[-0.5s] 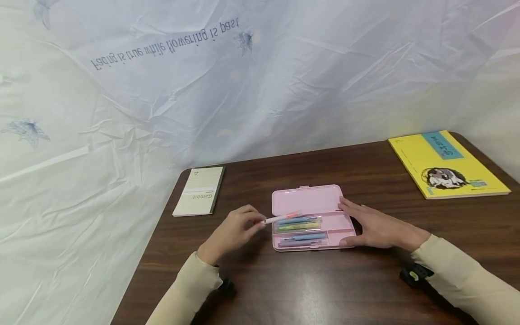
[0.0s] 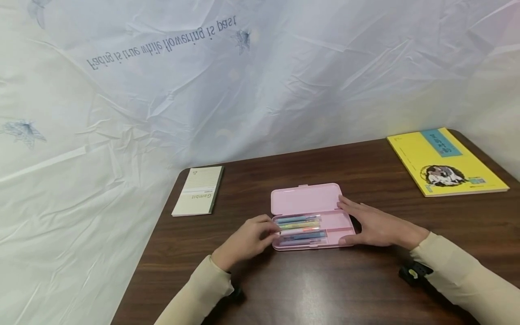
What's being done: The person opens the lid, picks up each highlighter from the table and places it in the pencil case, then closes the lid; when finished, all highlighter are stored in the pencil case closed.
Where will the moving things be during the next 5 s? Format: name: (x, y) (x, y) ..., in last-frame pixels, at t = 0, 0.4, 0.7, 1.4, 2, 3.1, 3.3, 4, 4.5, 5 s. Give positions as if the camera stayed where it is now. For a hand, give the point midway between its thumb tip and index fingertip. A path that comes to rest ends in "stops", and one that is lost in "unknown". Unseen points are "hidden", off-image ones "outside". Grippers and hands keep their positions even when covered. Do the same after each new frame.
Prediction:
left hand: (282, 238) (285, 243) (285, 243) (287, 243) (286, 243) (274, 215) (269, 201) (274, 189) (271, 190) (277, 208)

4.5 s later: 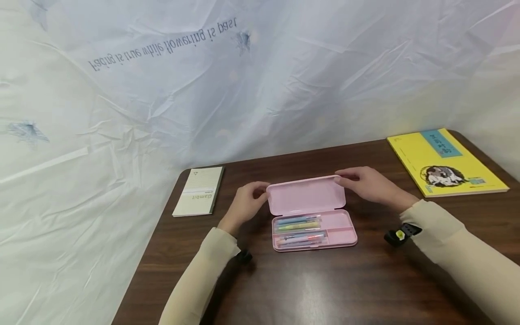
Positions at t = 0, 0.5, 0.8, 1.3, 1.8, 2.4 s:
left hand: (271, 190) (278, 209) (287, 225) (288, 232) stops
right hand: (338, 178) (339, 196) (341, 213) (340, 226) stops

